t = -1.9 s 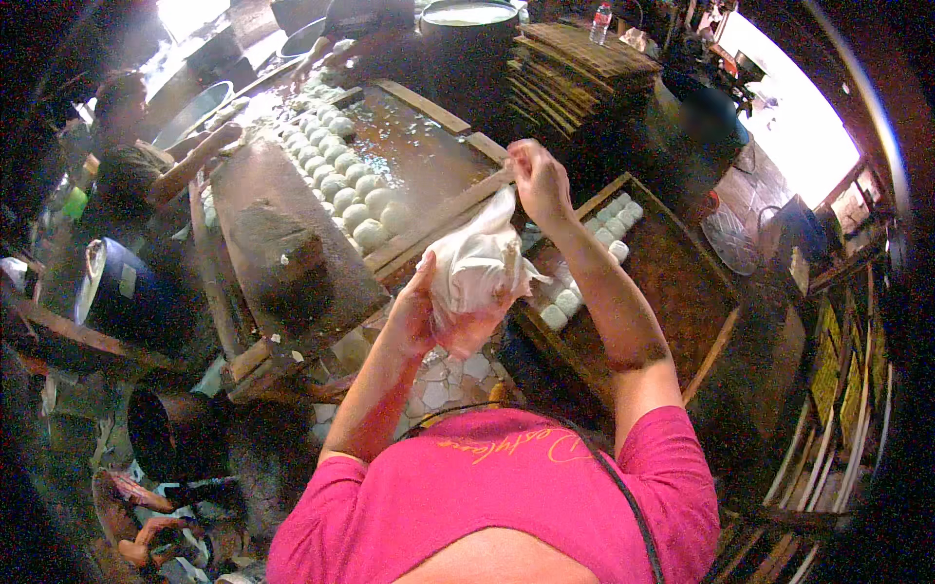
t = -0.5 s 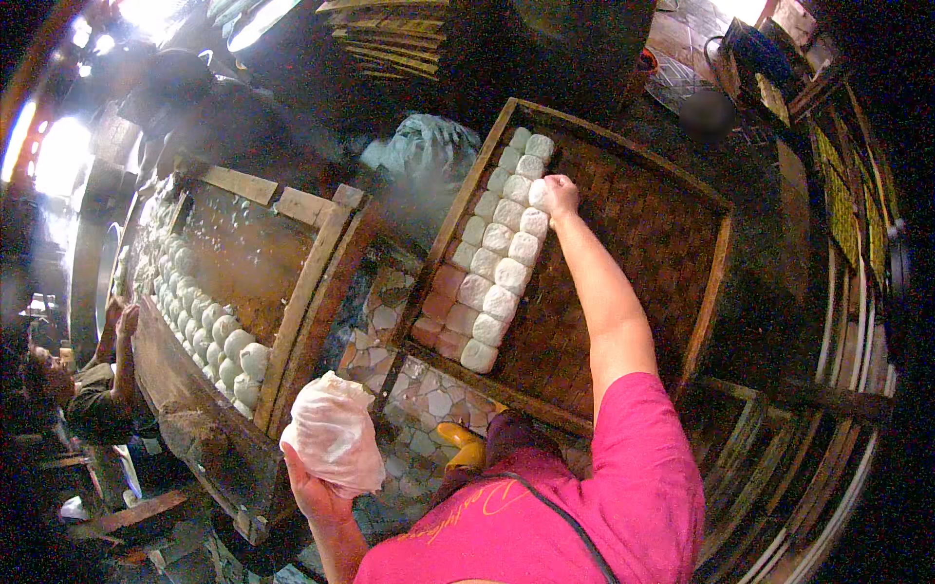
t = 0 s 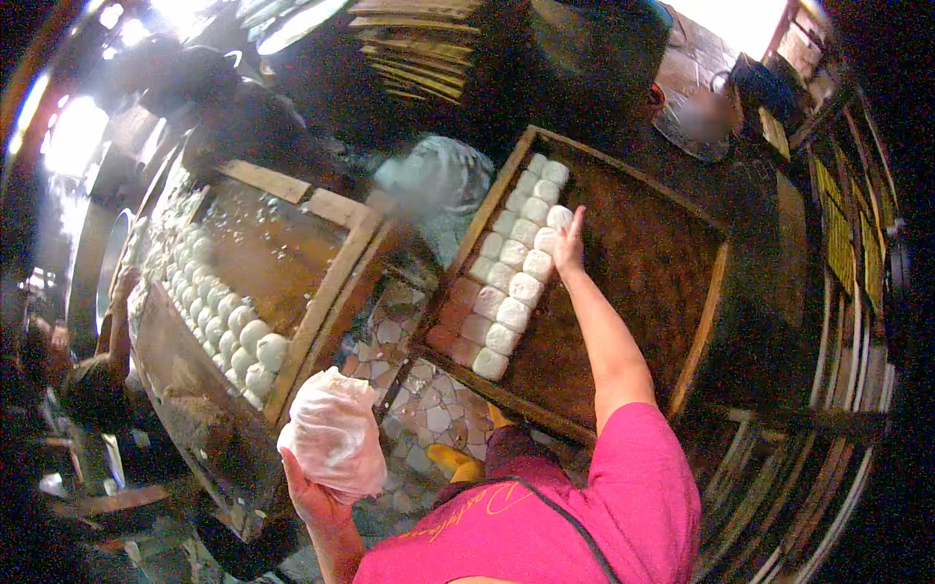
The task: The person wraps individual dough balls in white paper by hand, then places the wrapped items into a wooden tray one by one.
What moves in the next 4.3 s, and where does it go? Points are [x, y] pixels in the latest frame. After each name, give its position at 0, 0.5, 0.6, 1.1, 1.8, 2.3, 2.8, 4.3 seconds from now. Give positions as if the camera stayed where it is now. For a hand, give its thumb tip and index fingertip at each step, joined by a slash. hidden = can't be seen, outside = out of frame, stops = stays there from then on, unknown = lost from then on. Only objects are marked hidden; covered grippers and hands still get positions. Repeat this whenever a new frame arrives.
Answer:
bunch of white wrapping cloths: [335, 434] [229, 530] [229, 552] outside [231, 566] [405, 503] [377, 484] [302, 534]
white dough ball: hidden hidden hidden [168, 366] [146, 410] [458, 409] [368, 464] [293, 511]
left hand: [277, 454]/[308, 418] [222, 564]/[226, 522] [227, 582]/[225, 543] outside outside/[232, 566] [318, 505]/[401, 455] [391, 490]/[375, 449] [252, 510]/[274, 491]
right hand: [552, 227]/[575, 205] [210, 375]/[199, 379] [166, 423]/[160, 426] [169, 367]/[162, 367] [149, 422]/[139, 390] [444, 423]/[460, 388] [413, 469]/[409, 464] [323, 535]/[295, 534]

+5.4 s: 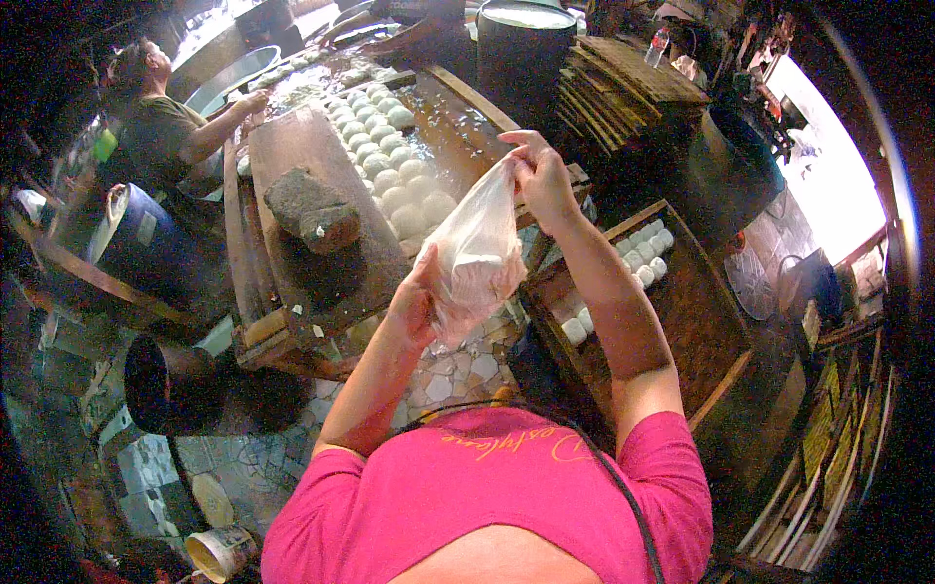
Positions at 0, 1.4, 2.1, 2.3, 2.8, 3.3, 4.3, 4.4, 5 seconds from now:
bunch of white wrapping cloths: [476, 266] [508, 279] [451, 278] [367, 270] [202, 400] [208, 424] [396, 373] [420, 374] [471, 389]
white dough ball: [476, 277] [648, 267] hidden hidden hidden hidden [677, 299] stops
white dough ball: hidden hidden hidden hidden [243, 170] [281, 156] [614, 327] [619, 335] [484, 357]
left hand: [430, 245]/[468, 243] [481, 246]/[495, 255] [402, 261]/[423, 257] [309, 282]/[351, 262] [183, 426]/[196, 394] [191, 452]/[199, 427] [309, 374]/[370, 338] [339, 368]/[400, 337] [472, 391]/[485, 357]
right hand: [506, 166]/[498, 149] [668, 257]/[662, 259] [654, 241]/[669, 232] [575, 161]/[570, 150] [252, 159]/[254, 157] [282, 159]/[270, 154] [610, 342]/[625, 302] [624, 341]/[635, 310] [560, 332]/[566, 328]

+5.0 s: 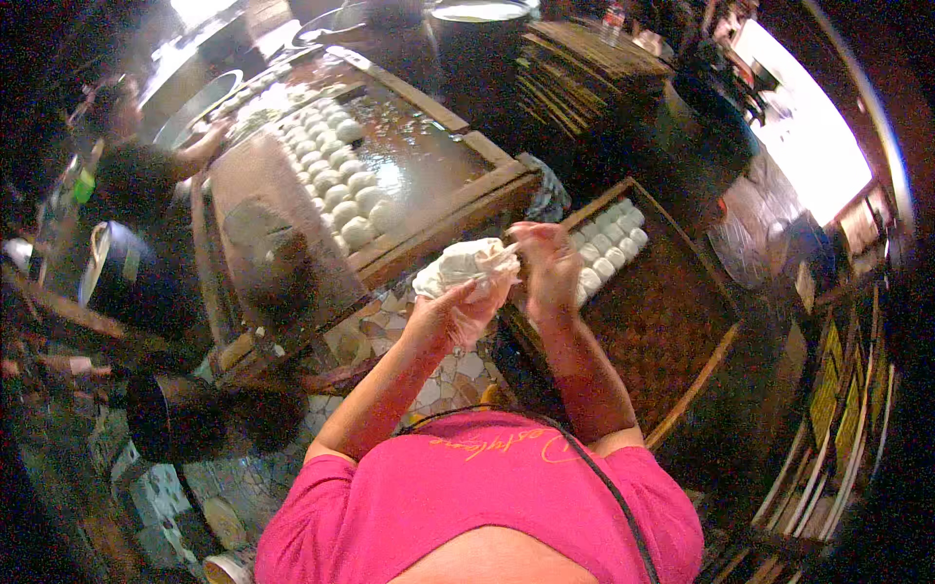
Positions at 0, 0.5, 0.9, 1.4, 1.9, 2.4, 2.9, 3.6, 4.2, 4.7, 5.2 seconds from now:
bunch of white wrapping cloths: [467, 286] [392, 311] [374, 300] [387, 287] [394, 290] [373, 291] [425, 288] [453, 283] [456, 276] [330, 278] [186, 410]
white dough ball: [473, 263] [388, 292] [377, 274] [393, 268] [408, 286] [432, 292] [563, 262] [642, 237] stops
left hand: [468, 283]/[475, 266] [404, 293]/[408, 269] [335, 278]/[385, 264] [364, 268]/[403, 257] [369, 274]/[405, 259] [364, 291]/[391, 284] [386, 277]/[413, 265] [421, 261]/[438, 264] [419, 256]/[438, 257] [282, 295]/[317, 269] [174, 435]/[181, 409]
right hand: [520, 234]/[524, 232] [375, 279]/[379, 276] [405, 330]/[403, 324] [427, 290]/[426, 281] [420, 228]/[403, 210] [455, 258]/[424, 274] [578, 244]/[562, 247] [652, 231]/[650, 231] [638, 241]/[657, 234] [500, 187]/[490, 180] [205, 194]/[209, 192]

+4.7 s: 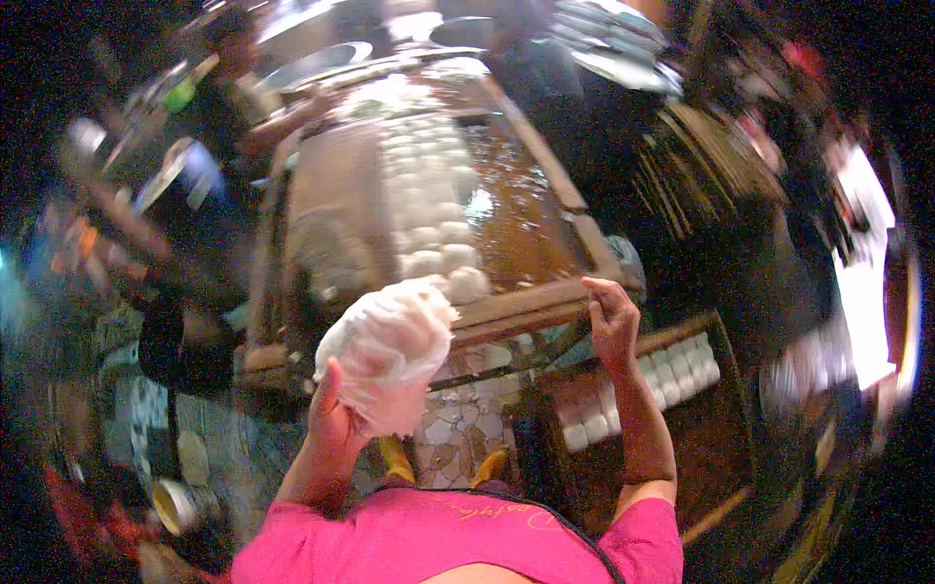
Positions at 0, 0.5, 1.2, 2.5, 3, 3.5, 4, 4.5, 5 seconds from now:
bunch of white wrapping cloths: [386, 352] [189, 391] [193, 415] [524, 477] [464, 415] [430, 424] [437, 432] [415, 446] [395, 447]
white dough ball: hidden [263, 171] [307, 172] [556, 477] [482, 410] [442, 410] [458, 410] [438, 425] [418, 436]
left hand: [325, 357]/[374, 331] [168, 411]/[185, 386] [175, 429]/[188, 412] [512, 438]/[555, 456] [476, 440]/[498, 401] [425, 382]/[469, 406] [434, 392]/[469, 415] [394, 392]/[456, 418] [391, 444]/[431, 431]
right hand: [597, 294]/[590, 283] [276, 176]/[282, 176] [303, 176]/[288, 163] [560, 469]/[589, 463] [525, 424]/[529, 415] [447, 428]/[449, 405] [461, 434]/[470, 426] [443, 471]/[457, 461] [426, 488]/[430, 485]

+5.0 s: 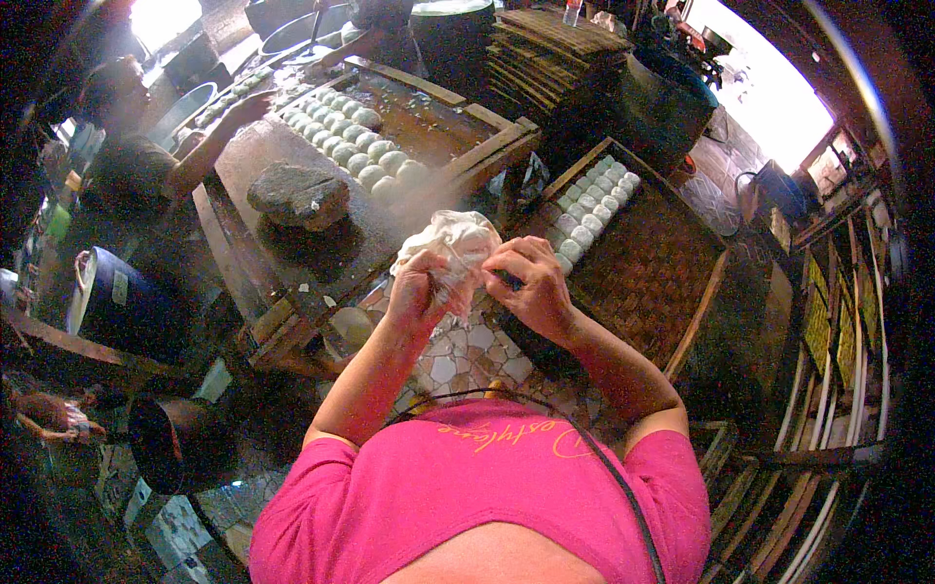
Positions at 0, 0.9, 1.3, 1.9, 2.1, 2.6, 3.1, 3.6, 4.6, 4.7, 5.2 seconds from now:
bunch of white wrapping cloths: [446, 258] [463, 269] [423, 279] [401, 301] [415, 303] [449, 306] [635, 366] [712, 444] hidden hidden hidden
white dough ball: [457, 245] [471, 257] [508, 278] [575, 291] [569, 285] [577, 279] stops
left hand: [442, 257]/[464, 235] [426, 234]/[473, 237] [400, 243]/[435, 245] [385, 253]/[418, 253] unknown
right hand: [488, 278]/[491, 267] [512, 193]/[517, 203] [525, 255]/[502, 258] [581, 271]/[577, 274] [569, 269]/[566, 279] [552, 278]/[540, 278] [628, 366]/[639, 364] [735, 423]/[733, 422] [712, 420]/[716, 411] [699, 407]/[701, 402] [607, 333]/[603, 327]

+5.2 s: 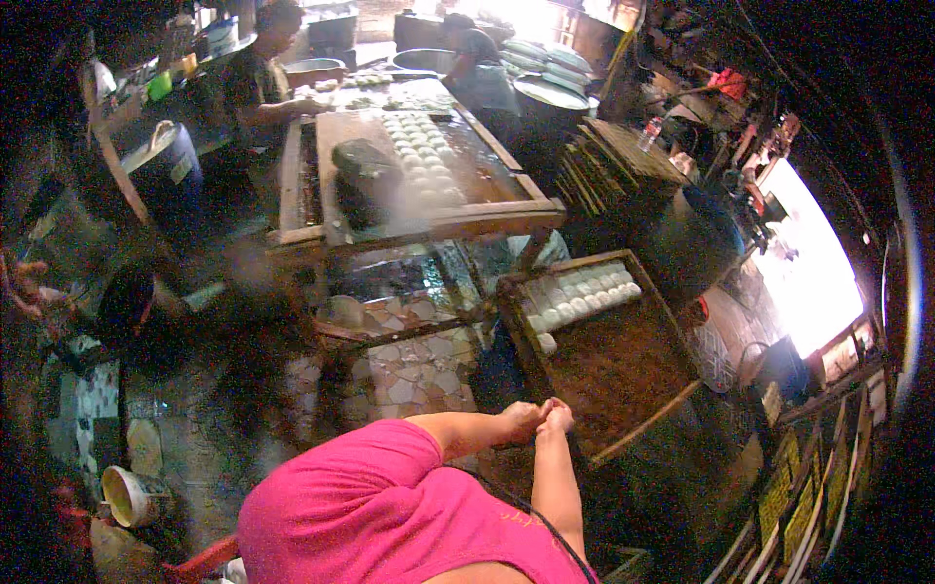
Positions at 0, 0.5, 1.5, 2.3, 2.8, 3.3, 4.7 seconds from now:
bunch of white wrapping cloths: hidden hidden [364, 148] [342, 142] stops
large grey stone: [367, 166] [367, 166] [367, 166] [364, 168] [455, 196] [521, 191] [494, 163]
left hand: [535, 424]/[545, 402] [440, 328]/[447, 312] [289, 203]/[286, 195] [302, 229]/[294, 220] [312, 232]/[302, 221] [306, 223]/[299, 214] [355, 189]/[336, 198]
right hand: [556, 403]/[554, 396] [453, 314]/[448, 311] [400, 99]/[401, 97] [360, 183]/[369, 143] [449, 204]/[481, 179] [518, 204]/[538, 177] [415, 197]/[418, 201]

